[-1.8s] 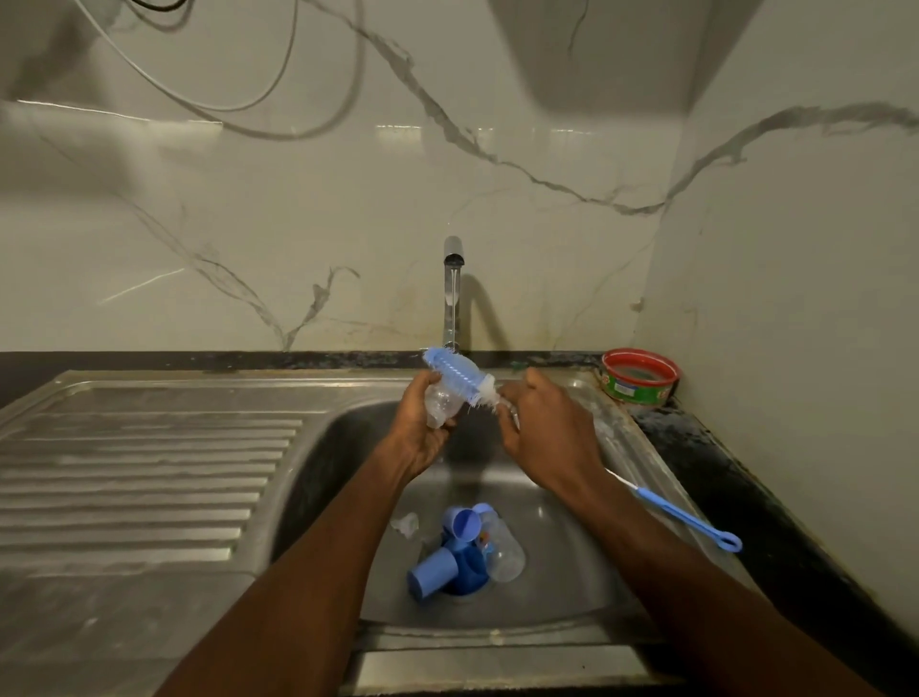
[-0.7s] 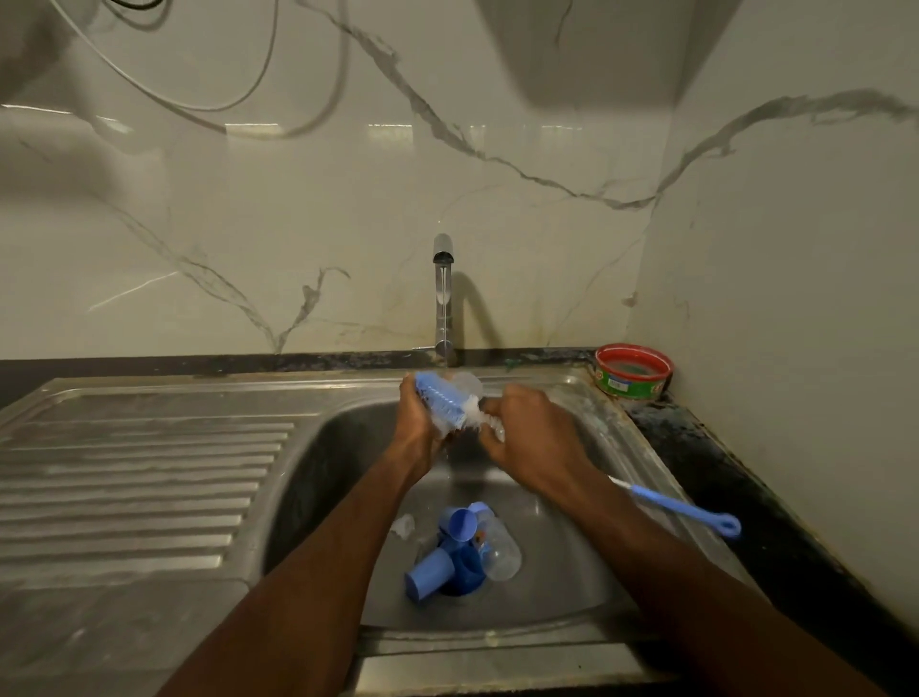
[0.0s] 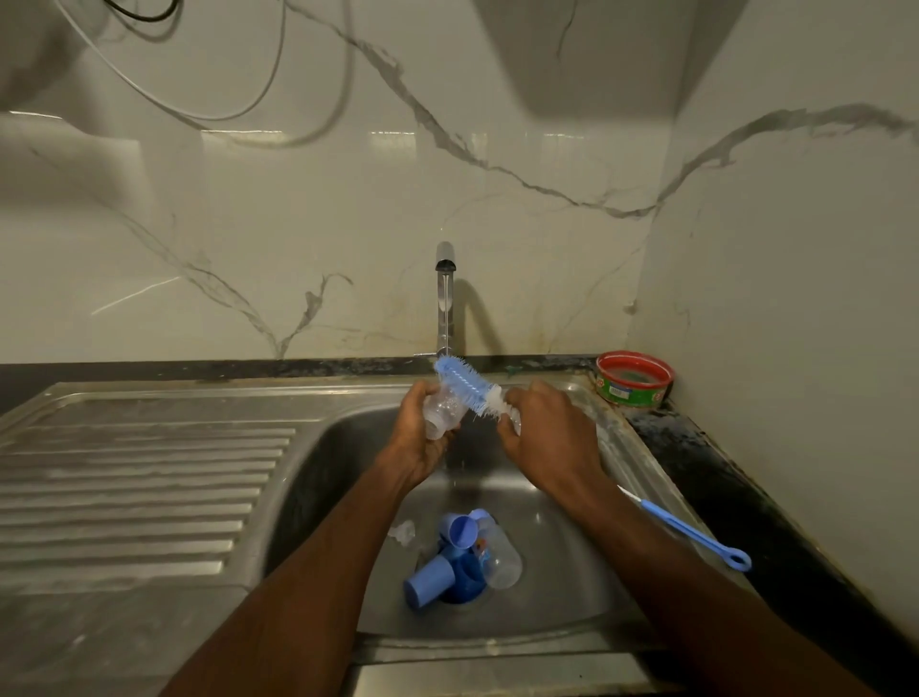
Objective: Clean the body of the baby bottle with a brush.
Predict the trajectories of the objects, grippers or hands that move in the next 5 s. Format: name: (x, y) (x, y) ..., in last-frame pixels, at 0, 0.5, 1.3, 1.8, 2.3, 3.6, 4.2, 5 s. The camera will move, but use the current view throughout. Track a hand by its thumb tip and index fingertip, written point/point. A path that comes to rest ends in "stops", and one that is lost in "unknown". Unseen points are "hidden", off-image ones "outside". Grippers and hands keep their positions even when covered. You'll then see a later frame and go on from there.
blue long-handled bottle brush: (480, 394) (489, 386) (488, 393) (469, 407) (460, 419) (493, 389) (475, 397) (476, 398)
left hand: (439, 388)/(454, 393) (399, 382)/(456, 398) (442, 397)/(461, 408) (424, 388)/(453, 400) (424, 394)/(448, 405) (431, 394)/(460, 401) (427, 396)/(462, 408) (432, 390)/(454, 399)
right hand: (502, 411)/(504, 391) (510, 402)/(514, 389) (510, 411)/(512, 393) (490, 420)/(490, 399) (485, 431)/(483, 407) (514, 409)/(517, 399) (495, 416)/(496, 405) (495, 415)/(494, 399)

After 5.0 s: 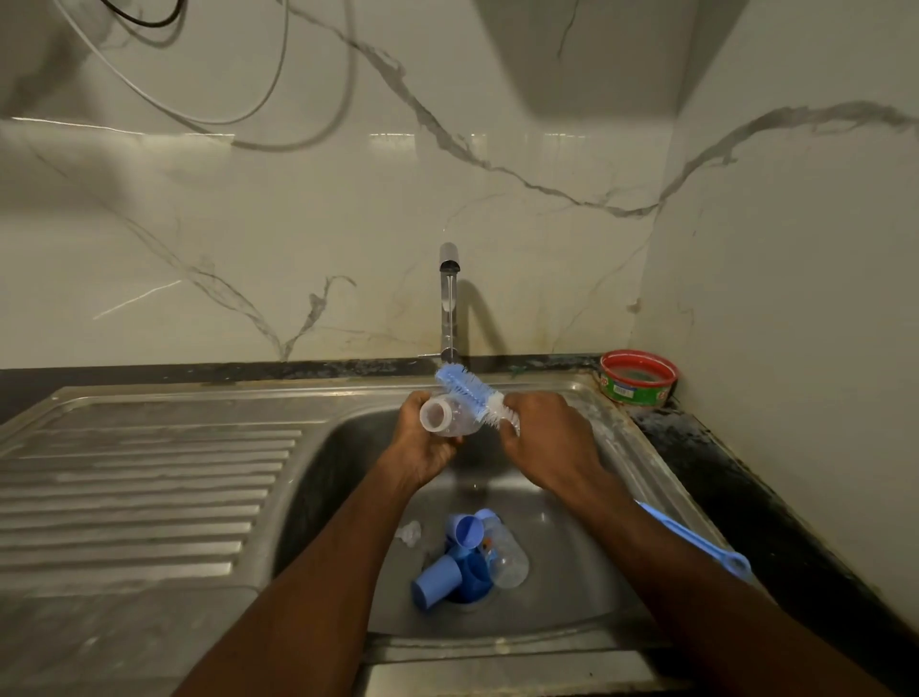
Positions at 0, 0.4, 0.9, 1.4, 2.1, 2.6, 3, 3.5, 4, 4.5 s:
small clear baby bottle: (449, 415) (458, 433) (463, 430) (468, 416) (447, 412) (452, 425) (458, 420) stops
blue long-handled bottle brush: (481, 398) (483, 413) (502, 388) (464, 384) (494, 397) (492, 402) stops
left hand: (437, 391)/(459, 399) (432, 382)/(475, 413) (447, 393)/(477, 420) (488, 417)/(473, 393) (468, 422)/(452, 401) (479, 422)/(450, 399) (485, 427)/(462, 392) (484, 427)/(462, 395) (475, 435)/(453, 410) (476, 431)/(459, 410)
right hand: (500, 415)/(499, 399) (503, 430)/(504, 413) (522, 411)/(527, 395) (499, 409)/(498, 391) (527, 411)/(521, 398) (525, 418)/(518, 402) (515, 409)/(519, 392) (514, 405)/(520, 391) (517, 415)/(519, 407) (519, 421)/(520, 409)

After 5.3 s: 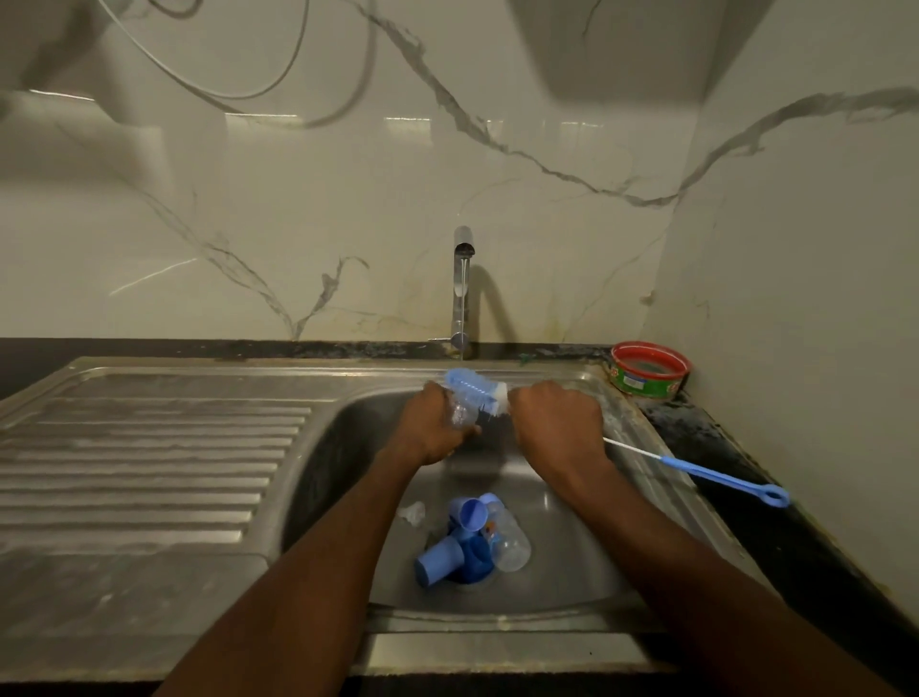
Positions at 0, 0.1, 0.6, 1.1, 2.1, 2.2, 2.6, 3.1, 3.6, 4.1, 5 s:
small clear baby bottle: (462, 410) (458, 411) (461, 410) (454, 396) (477, 409) (486, 417) (471, 404) (485, 405) (472, 414) (473, 417) (464, 386)
blue long-handled bottle brush: (487, 395) (490, 401) (493, 401) (501, 397) (482, 377) (484, 373) (491, 368) (494, 368) (470, 376) (475, 384) (502, 375)
left hand: (473, 425)/(461, 397) (471, 434)/(441, 389) (473, 428)/(454, 392) (469, 417)/(438, 382) (499, 428)/(486, 402) (508, 439)/(498, 401) (501, 417)/(489, 384) (515, 420)/(497, 389) (500, 406)/(487, 395) (495, 412)/(484, 389) (484, 390)/(474, 367)
right hand: (525, 409)/(524, 398) (529, 414)/(526, 402) (527, 415)/(529, 403) (527, 410)/(534, 398) (509, 391)/(511, 384) (505, 384)/(510, 379) (514, 382)/(521, 377) (518, 390)/(526, 384) (501, 392)/(499, 375) (507, 392)/(502, 375) (522, 389)/(533, 383)

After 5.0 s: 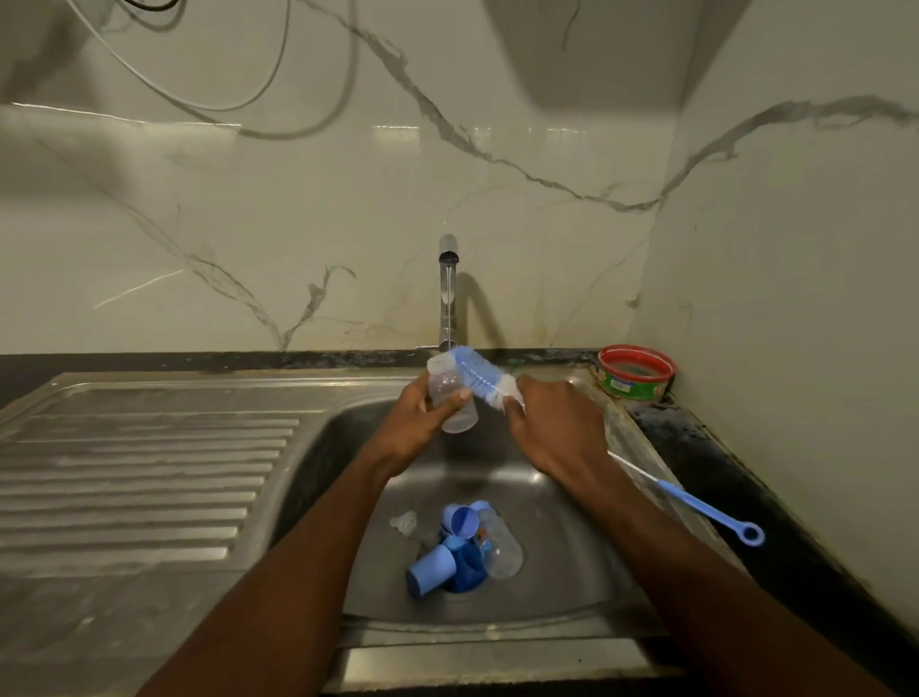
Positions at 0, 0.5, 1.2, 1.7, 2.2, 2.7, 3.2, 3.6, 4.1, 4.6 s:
small clear baby bottle: (452, 394) (443, 404) (444, 429) (443, 416) (452, 428) (449, 434) (452, 430) (472, 424) stops
blue long-handled bottle brush: (490, 382) (523, 376) (531, 425) (498, 422) (471, 428) (470, 435) (476, 430) (498, 419) stops
left hand: (471, 398)/(462, 374) (463, 415)/(436, 391) (433, 441)/(457, 404) (448, 434)/(458, 389) (479, 454)/(469, 396) (463, 455)/(463, 403) (463, 448)/(460, 400) (469, 444)/(473, 399) (470, 448)/(473, 403) (474, 453)/(474, 401)
right hand: (509, 396)/(520, 389) (542, 389)/(552, 385) (552, 423)/(562, 409) (517, 419)/(524, 398) (483, 426)/(479, 407) (487, 428)/(495, 417) (494, 423)/(501, 410) (513, 410)/(522, 398) stops

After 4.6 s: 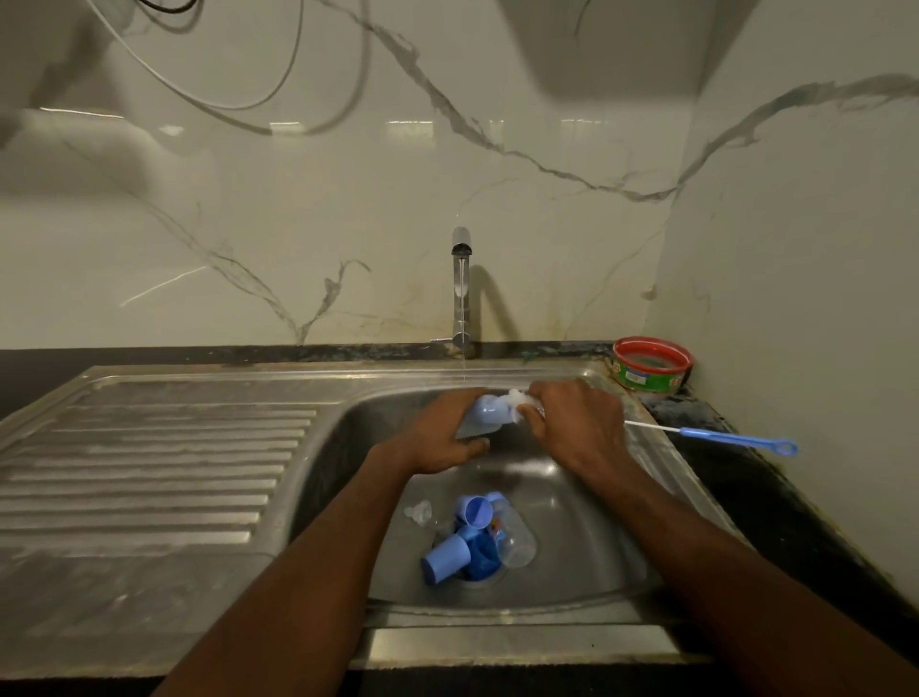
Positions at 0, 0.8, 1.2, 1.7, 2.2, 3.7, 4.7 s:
small clear baby bottle: (482, 417) (466, 431) (473, 425) (484, 415) (481, 419) (483, 421) (471, 404)
blue long-handled bottle brush: (505, 408) (485, 431) (495, 417) (501, 406) (498, 410) (503, 415) (496, 404)
left hand: (488, 444)/(487, 393) (479, 453)/(476, 403) (477, 447)/(483, 400) (486, 444)/(490, 389) (488, 443)/(491, 395) (483, 451)/(491, 395) (475, 425)/(480, 381)
right hand: (523, 398)/(532, 389) (495, 428)/(504, 411) (506, 405)/(517, 397) (513, 399)/(523, 384) (508, 400)/(522, 384) (511, 399)/(526, 394) (507, 404)/(518, 392)

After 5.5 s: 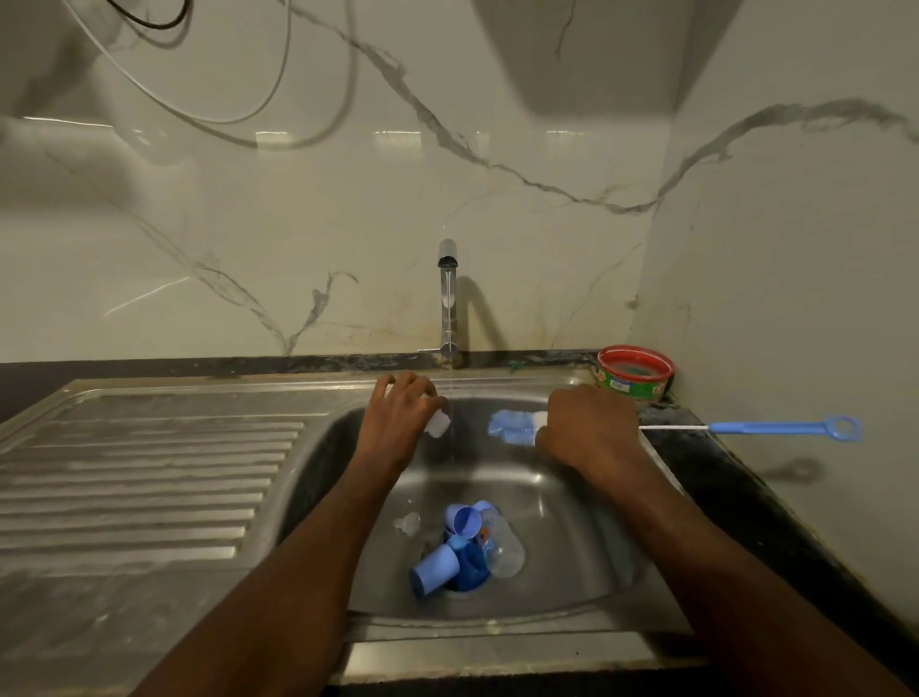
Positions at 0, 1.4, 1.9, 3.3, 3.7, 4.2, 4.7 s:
small clear baby bottle: (432, 421) (449, 387) (449, 399) (450, 416) (460, 426) (447, 431) (448, 404)
blue long-handled bottle brush: (523, 427) (488, 474) (487, 478) (497, 480) (502, 489) (498, 492) (493, 495)
left hand: (418, 434)/(436, 397) (461, 401)/(431, 379) (461, 404)/(431, 384) (449, 432)/(450, 390) (433, 434)/(465, 402) (454, 435)/(437, 429) (458, 411)/(432, 396)
right hand: (534, 422)/(554, 412) (508, 464)/(521, 447) (508, 467)/(521, 453) (521, 469)/(529, 453) (528, 480)/(531, 462) (523, 480)/(526, 463) (519, 485)/(523, 470)

